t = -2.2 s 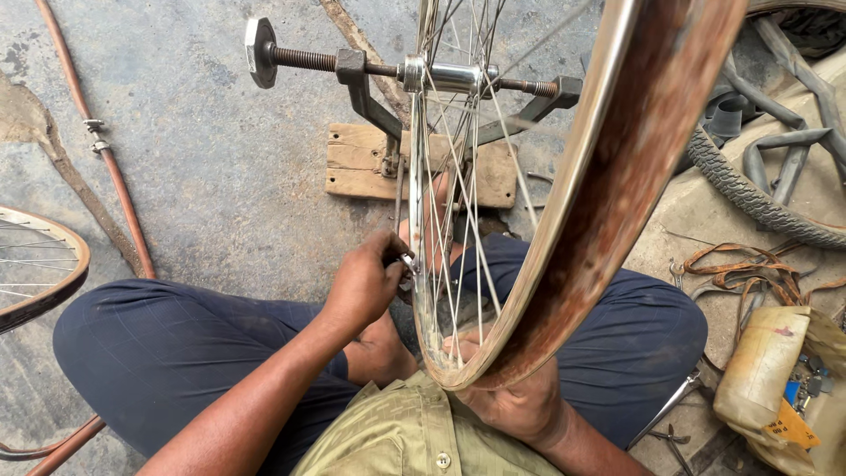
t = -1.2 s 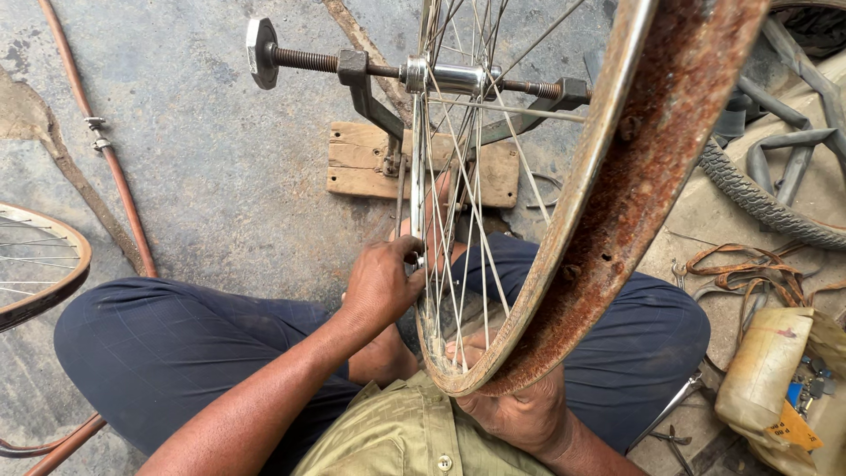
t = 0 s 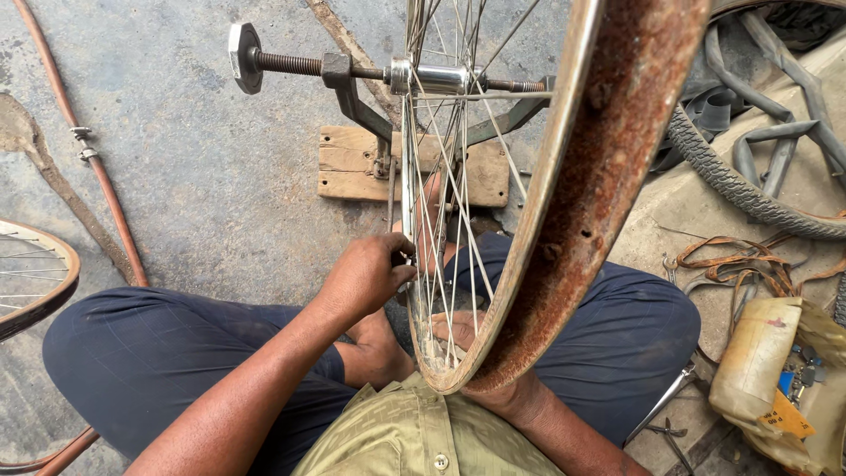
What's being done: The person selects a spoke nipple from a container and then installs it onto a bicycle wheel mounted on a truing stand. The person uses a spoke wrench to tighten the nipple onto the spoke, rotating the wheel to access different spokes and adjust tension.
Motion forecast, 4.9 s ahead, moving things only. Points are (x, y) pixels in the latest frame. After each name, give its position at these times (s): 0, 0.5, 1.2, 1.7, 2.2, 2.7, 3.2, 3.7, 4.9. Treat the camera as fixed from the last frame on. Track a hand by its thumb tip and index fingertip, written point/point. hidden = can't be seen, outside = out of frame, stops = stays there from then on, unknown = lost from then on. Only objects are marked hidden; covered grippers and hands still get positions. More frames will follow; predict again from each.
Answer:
small round metal spoke wrench: (406, 259) (409, 263) (410, 264) (379, 228) (372, 230) (372, 235) (387, 243) (397, 255) (421, 279)
left hand: (411, 271)/(408, 254) (415, 271)/(408, 254) (413, 271)/(417, 256) (378, 229)/(376, 213) (371, 230)/(368, 215) (371, 232)/(369, 217) (383, 248)/(384, 229) (400, 265)/(398, 249) (424, 295)/(431, 279)
right hand: (427, 368)/(435, 329) (424, 367)/(433, 332) (428, 364)/(438, 323) (429, 344)/(431, 312) (473, 404)/(495, 365) (448, 393)/(456, 362) (430, 361)/(431, 334) (426, 368)/(436, 326) (431, 366)/(439, 334)

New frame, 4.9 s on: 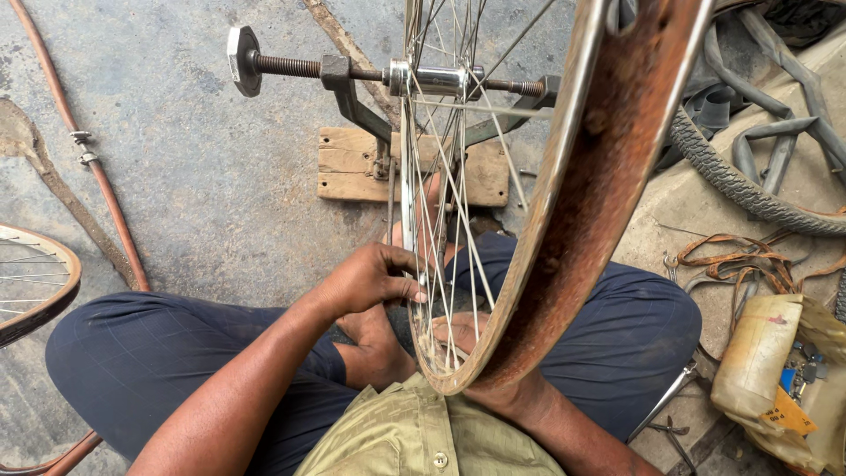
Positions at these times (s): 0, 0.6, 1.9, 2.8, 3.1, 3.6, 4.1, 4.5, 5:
small round metal spoke wrench: (420, 280) (414, 283) (420, 274) (416, 278) (415, 279) (411, 282) (412, 260) (414, 268) (429, 324)
left hand: (423, 296)/(430, 280) (431, 284)/(413, 274) (418, 279)/(425, 266) (423, 265)/(412, 240) (427, 299)/(442, 272) (428, 302)/(424, 282) (428, 274)/(409, 261) (431, 280)/(429, 264) (428, 336)/(443, 319)
right hand: (430, 367)/(437, 335) (430, 369)/(437, 330) (432, 378)/(439, 343) (428, 374)/(435, 341) (435, 388)/(443, 350) (435, 364)/(439, 334) (432, 346)/(433, 319) (428, 373)/(439, 333) (449, 402)/(453, 363)

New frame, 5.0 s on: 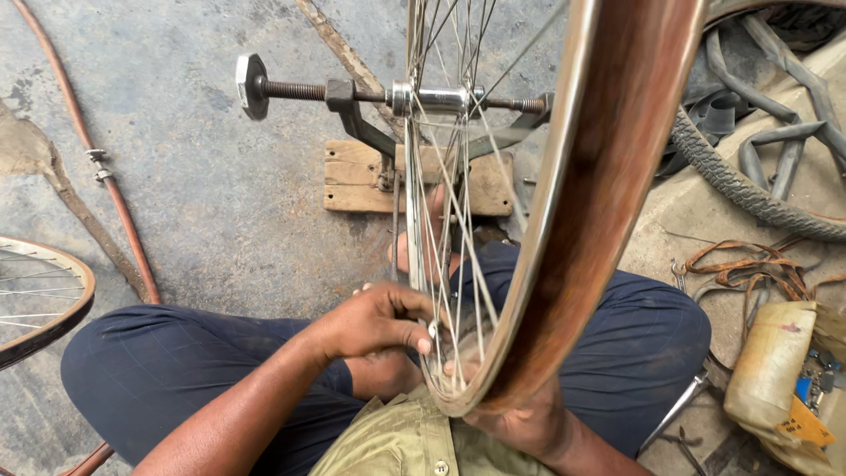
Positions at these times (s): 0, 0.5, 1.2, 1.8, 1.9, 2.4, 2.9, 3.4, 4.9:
small round metal spoke wrench: (432, 329) (422, 299) (396, 284) (421, 278) (420, 278) (421, 272) (419, 268) (415, 279) (414, 274)
left hand: (431, 342)/(446, 325) (428, 307)/(427, 280) (403, 296)/(401, 275) (419, 289)/(433, 275) (420, 291)/(433, 277) (424, 285)/(427, 268) (430, 281)/(416, 271) (417, 292)/(418, 277) (430, 290)/(408, 268)
right hand: (451, 406)/(454, 367) (432, 379)/(442, 334) (435, 383)/(441, 345) (443, 390)/(446, 354) (444, 389)/(447, 354) (437, 386)/(442, 348) (436, 386)/(443, 351) (434, 384)/(444, 345) (434, 377)/(441, 347)

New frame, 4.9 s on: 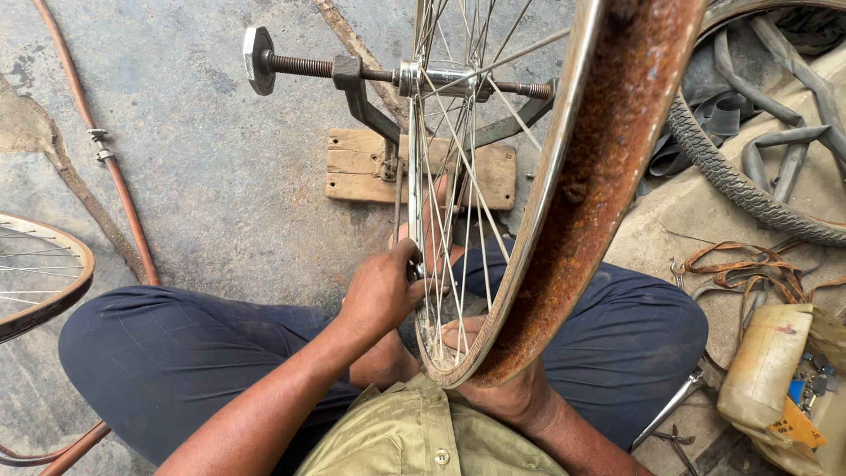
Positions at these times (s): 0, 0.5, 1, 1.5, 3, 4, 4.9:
left hand: (433, 286)/(412, 264) (429, 284)/(424, 255) (411, 304)/(407, 291) (417, 353)/(418, 328) (412, 348)/(413, 323) (416, 354)/(415, 331) (418, 358)/(418, 334)
right hand: (436, 374)/(445, 344) (452, 367)/(456, 338) (414, 294)/(414, 272) (401, 279)/(409, 257) (419, 258)/(413, 241) (424, 276)/(423, 259) (405, 291)/(417, 271)

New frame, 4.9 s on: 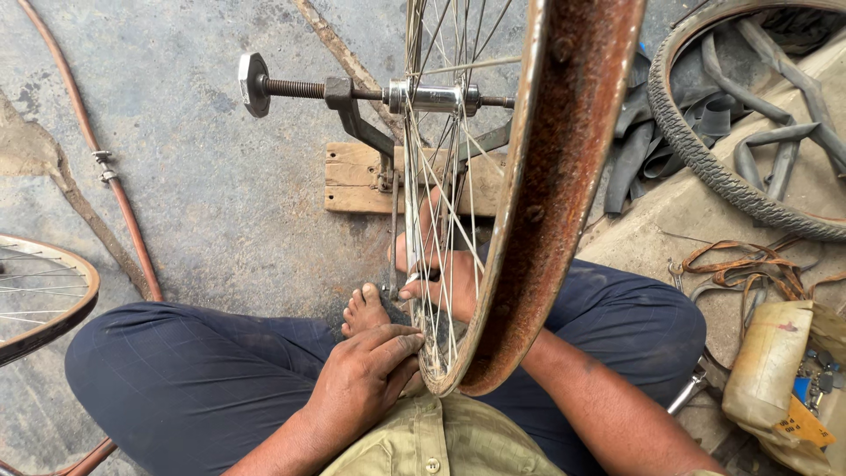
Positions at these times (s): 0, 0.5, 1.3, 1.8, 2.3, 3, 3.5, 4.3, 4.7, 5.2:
small round metal spoke wrench: (416, 276) (417, 275) (416, 278) (414, 283) (454, 263) (457, 261) (458, 258) (423, 269) stops
left hand: (420, 361)/(419, 337) (418, 360)/(419, 337) (419, 363)/(419, 339) (426, 387)/(418, 345) (415, 353)/(414, 323) (415, 355)/(414, 331) (411, 348)/(413, 323) stops
right hand: (406, 295)/(418, 276) (400, 293)/(415, 271) (402, 293)/(418, 272) (421, 291)/(418, 265) (459, 261)/(451, 251) (462, 264)/(450, 249) (459, 256)/(459, 247) (426, 274)/(428, 255) stops

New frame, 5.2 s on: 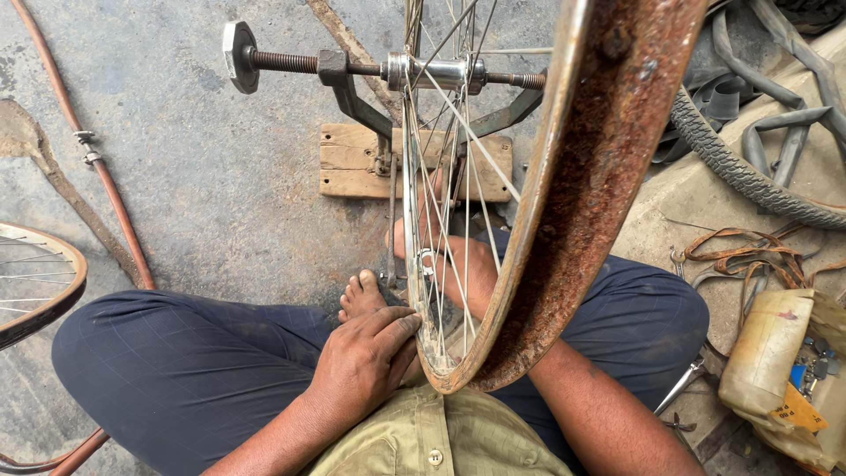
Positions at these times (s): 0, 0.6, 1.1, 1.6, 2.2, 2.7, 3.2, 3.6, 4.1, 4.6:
small round metal spoke wrench: (427, 262) (422, 263) (425, 261) (423, 260) (417, 271) (428, 241) (418, 252) stops
right hand: (426, 262)/(427, 247) (427, 267)/(429, 245) (424, 259)/(427, 245) (427, 273)/(428, 253) (422, 276)/(410, 271) (428, 251)/(437, 232) (425, 257)/(424, 237) (413, 270)/(413, 247) (397, 270)/(412, 248) (409, 268)/(414, 243)

